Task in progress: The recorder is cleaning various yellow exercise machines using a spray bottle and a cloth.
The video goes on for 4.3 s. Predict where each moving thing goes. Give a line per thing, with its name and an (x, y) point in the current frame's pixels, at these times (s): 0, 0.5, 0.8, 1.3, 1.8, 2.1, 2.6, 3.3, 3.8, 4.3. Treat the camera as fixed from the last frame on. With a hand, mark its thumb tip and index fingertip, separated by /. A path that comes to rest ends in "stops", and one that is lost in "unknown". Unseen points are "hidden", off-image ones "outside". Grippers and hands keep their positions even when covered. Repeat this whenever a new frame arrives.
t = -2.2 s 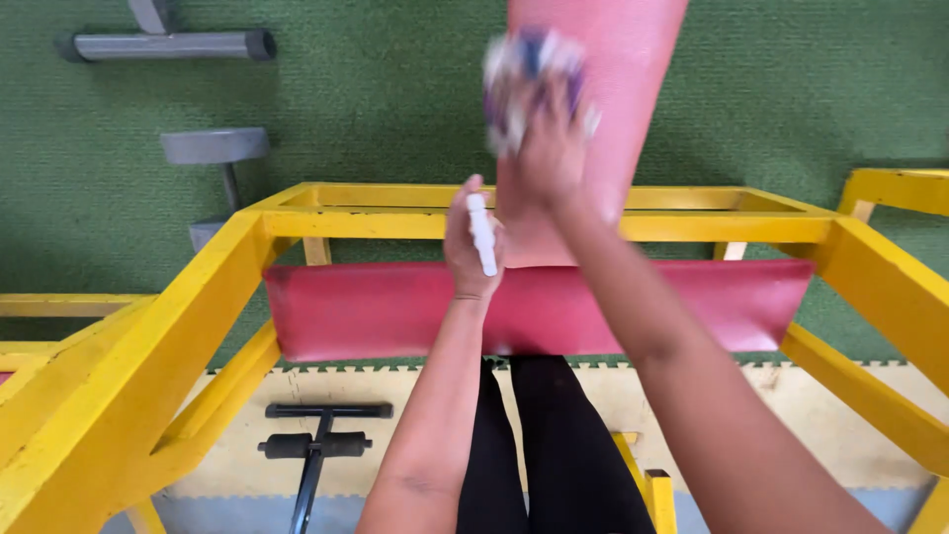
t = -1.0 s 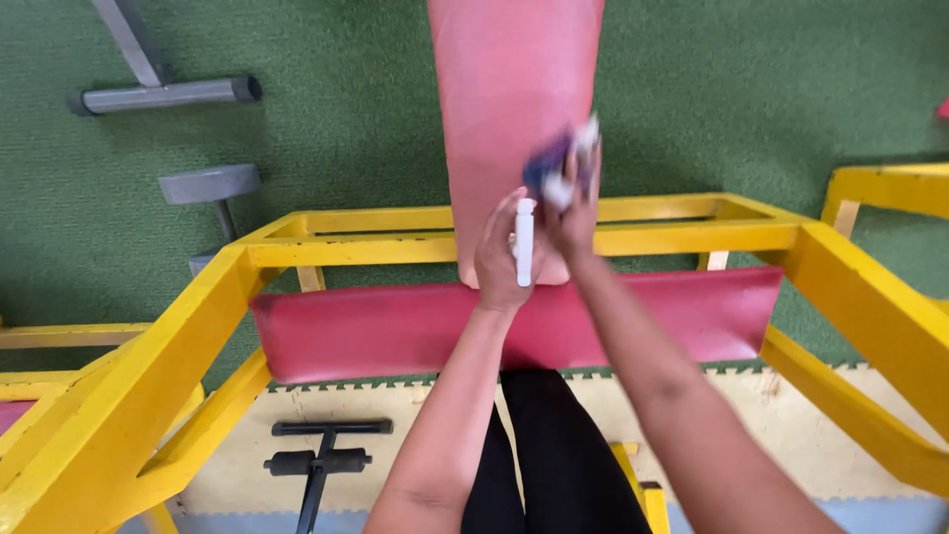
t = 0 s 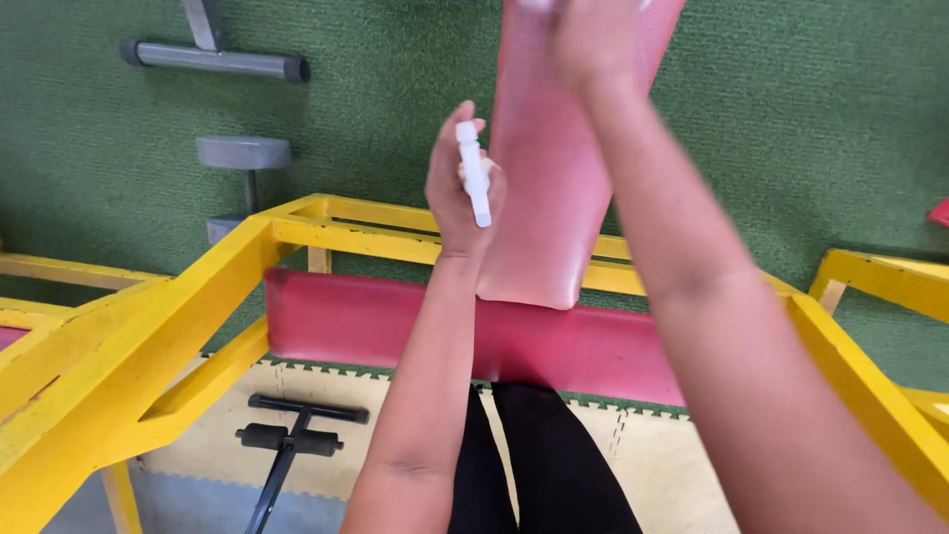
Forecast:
white spray bottle: (474, 175) (482, 195) (531, 190) (538, 210) (494, 199) (511, 216) (566, 238) (499, 193) (483, 177) (479, 178)
purple, blue and white cloth: (546, 4) (536, 249) (645, 34) (585, 252) (569, 115) (548, 282) (644, 98) (586, 68) (558, 124) (525, 113)
left hand: (493, 160)/(472, 115) (498, 186)/(478, 147) (543, 191)/(538, 149) (551, 210)/(550, 167) (512, 195)/(492, 152) (518, 217)/(504, 173) (574, 237)/(573, 195) (516, 189)/(504, 145) (492, 172)/(488, 136) (494, 170)/(482, 133)
right hand: (556, 22)/(566, 8) (540, 273)/(517, 252) (639, 74)/(661, 27) (563, 283)/(570, 246) (545, 155)/(539, 110) (540, 312)/(525, 288) (612, 132)/(647, 84) (561, 105)/(569, 41) (556, 159)/(548, 116) (494, 150)/(495, 110)

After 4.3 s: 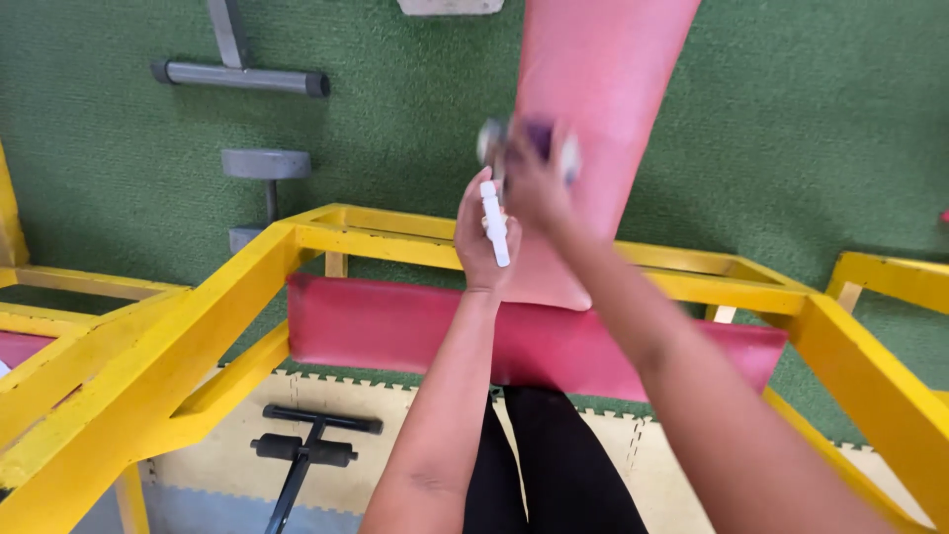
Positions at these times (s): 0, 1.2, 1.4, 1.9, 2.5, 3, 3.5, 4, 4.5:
white spray bottle: (494, 224) (543, 244) (537, 278) (542, 398) (422, 518) outside outside outside outside
purple, blue and white cloth: (528, 145) (580, 255) (565, 255) (558, 316) (407, 409) (302, 461) outside (133, 312) outside
left hand: (508, 214)/(493, 180) (554, 247)/(538, 195) (548, 289)/(541, 246) (551, 412)/(541, 390) (443, 524)/(417, 501) outside outside outside outside
right hand: (500, 184)/(497, 145) (563, 286)/(576, 244) (573, 278)/(570, 263) (565, 335)/(548, 300) (417, 434)/(404, 405) (319, 488)/(314, 459) outside (145, 430)/(128, 381) outside

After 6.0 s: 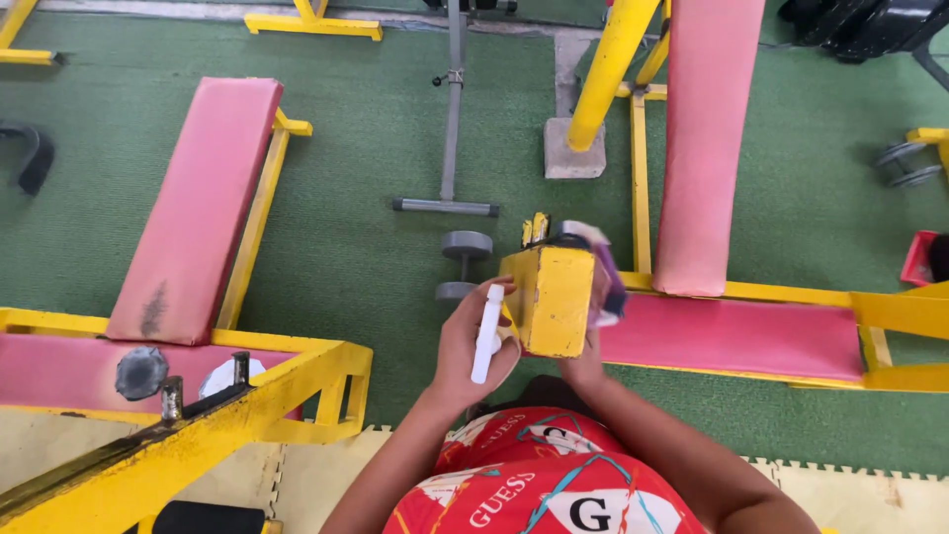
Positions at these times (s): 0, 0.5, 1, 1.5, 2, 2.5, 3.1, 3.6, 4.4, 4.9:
white spray bottle: (489, 335) (497, 306) (509, 308) (512, 302) (512, 275) (497, 268) (498, 282) (488, 271) (482, 271) (474, 286)
purple, blue and white cloth: (602, 274) (591, 242) (575, 257) (605, 263) (616, 237) (670, 280) (584, 350) (591, 352) (596, 235) (557, 208)
left hand: (512, 339)/(509, 283) (516, 309)/(507, 256) (539, 306)/(519, 259) (531, 304)/(513, 247) (528, 287)/(535, 227) (514, 283)/(535, 229) (516, 291)/(535, 242) (508, 283)/(528, 232) (498, 281)/(507, 225) (499, 291)/(485, 233)
right hand: (555, 326)/(560, 295) (611, 254)/(583, 226) (593, 262)/(559, 260) (633, 282)/(610, 253) (640, 271)/(641, 228) (648, 327)/(644, 290) (590, 320)/(629, 306) (589, 352)/(606, 326) (626, 259)/(581, 205) (580, 203)/(552, 193)

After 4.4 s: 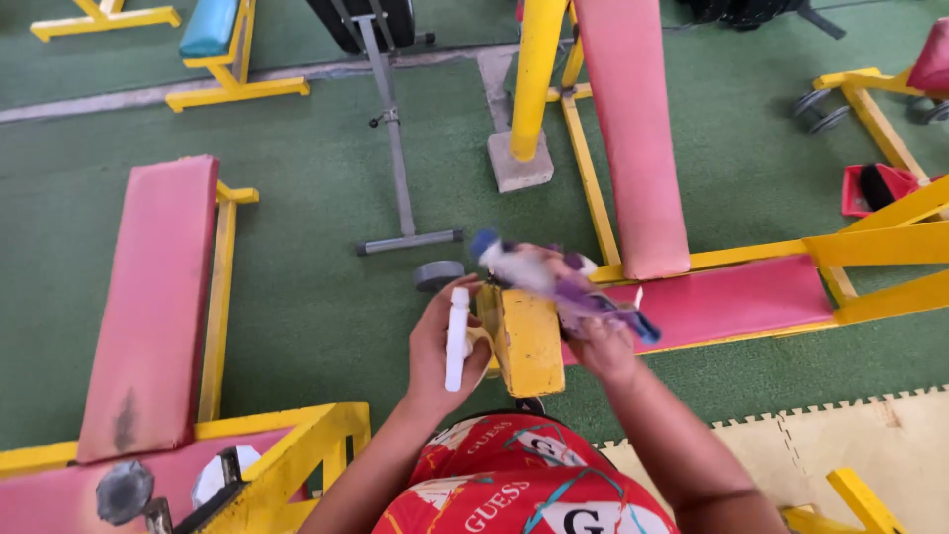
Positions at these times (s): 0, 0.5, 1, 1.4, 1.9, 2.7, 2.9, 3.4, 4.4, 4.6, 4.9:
white spray bottle: (460, 340) (456, 356) (451, 380) (448, 394) (484, 362) (463, 268) (467, 230) (464, 222) (465, 253) (465, 253) (463, 265)
purple, blue and white cloth: (564, 285) (521, 256) (491, 311) (496, 327) (502, 306) (494, 321) (510, 246) (427, 357) (520, 284) (545, 243) (507, 314)
left hand: (478, 345)/(476, 289) (481, 354)/(456, 301) (466, 365)/(427, 324) (469, 374)/(421, 338) (498, 354)/(466, 307) (475, 271)/(452, 230) (478, 241)/(461, 193) (473, 237)/(458, 192) (477, 263)/(467, 217) (477, 267)/(469, 220) (472, 279)/(474, 231)
right hand: (597, 307)/(543, 256) (543, 249)/(514, 241) (500, 298)/(496, 311) (512, 315)/(514, 334) (521, 300)/(512, 309) (518, 331)/(516, 309) (516, 323)/(513, 308) (393, 396)/(454, 365) (502, 332)/(512, 294) (505, 292)/(524, 239) (503, 341)/(488, 306)

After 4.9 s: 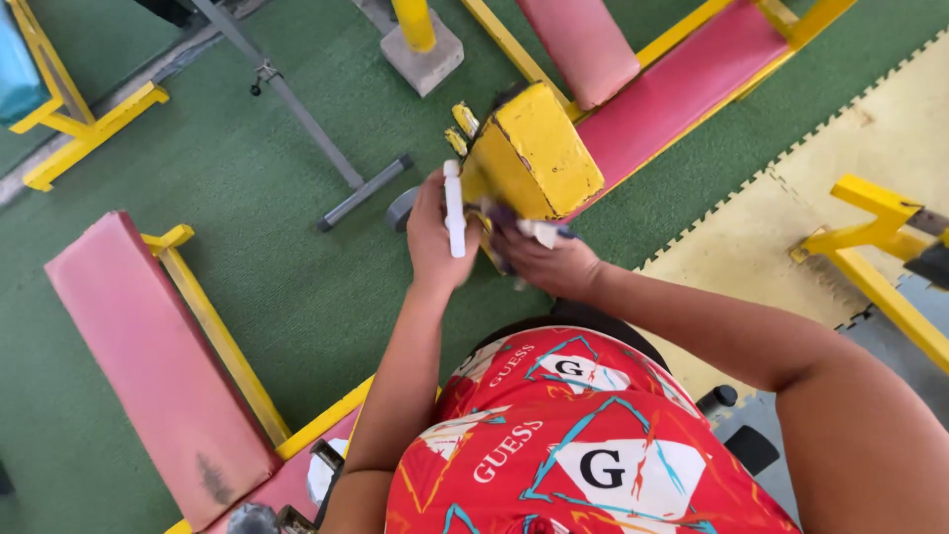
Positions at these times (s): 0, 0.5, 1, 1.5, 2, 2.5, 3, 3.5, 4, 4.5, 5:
white spray bottle: (455, 211) (456, 244) (447, 254) (460, 253) (474, 241) (492, 242) (485, 242) (492, 229) (492, 208) (501, 154) (485, 173)
purple, blue and white cloth: (519, 236) (559, 201) (549, 163) (529, 191) (527, 185) (557, 198) (484, 196) (467, 173) (534, 125) (588, 104) (661, 118)
left hand: (470, 219)/(448, 169) (492, 243)/(454, 197) (468, 248)/(447, 201) (494, 240)/(461, 213) (491, 238)/(474, 220) (527, 247)/(503, 223) (519, 252)/(494, 235) (512, 225)/(485, 201) (517, 214)/(486, 181) (521, 163)/(502, 111) (510, 176)/(500, 133)
right hand: (527, 263)/(497, 237) (565, 179)/(530, 161) (526, 183)/(505, 169) (522, 206)/(498, 183) (531, 209)/(512, 206) (557, 222)/(537, 187) (505, 194)/(498, 200) (487, 165)/(484, 162) (560, 134)/(532, 117) (603, 177)/(561, 164) (623, 204)/(592, 189)

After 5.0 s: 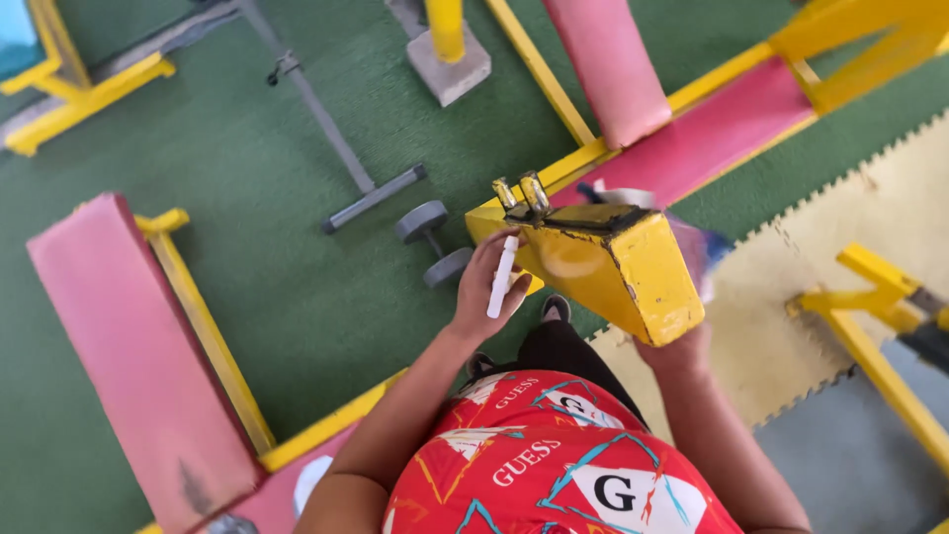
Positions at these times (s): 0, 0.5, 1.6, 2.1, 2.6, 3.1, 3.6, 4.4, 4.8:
white spray bottle: (503, 277) (486, 249) (530, 85) (568, 112) (527, 104) (555, 134) (576, 177) (570, 144) (565, 120)
purple, blue and white cloth: (682, 237) (568, 205) (615, 208) (580, 112) (539, 101) (559, 204) (556, 241) (514, 264) (622, 304)
left hand: (528, 282)/(523, 240) (496, 255)/(507, 217) (535, 107)/(574, 89) (559, 134)/(603, 126) (520, 127)/(560, 116) (547, 152)/(592, 152) (563, 191)/(603, 193) (548, 162)/(595, 169) (542, 135)/(596, 144)
right hand: (636, 315)/(605, 292) (617, 267)/(589, 250) (581, 221)/(566, 206) (532, 94)/(517, 85) (546, 134)/(524, 126) (562, 225)/(545, 213) (549, 254)/(536, 246) (577, 259)/(569, 244) (603, 251)/(621, 236)

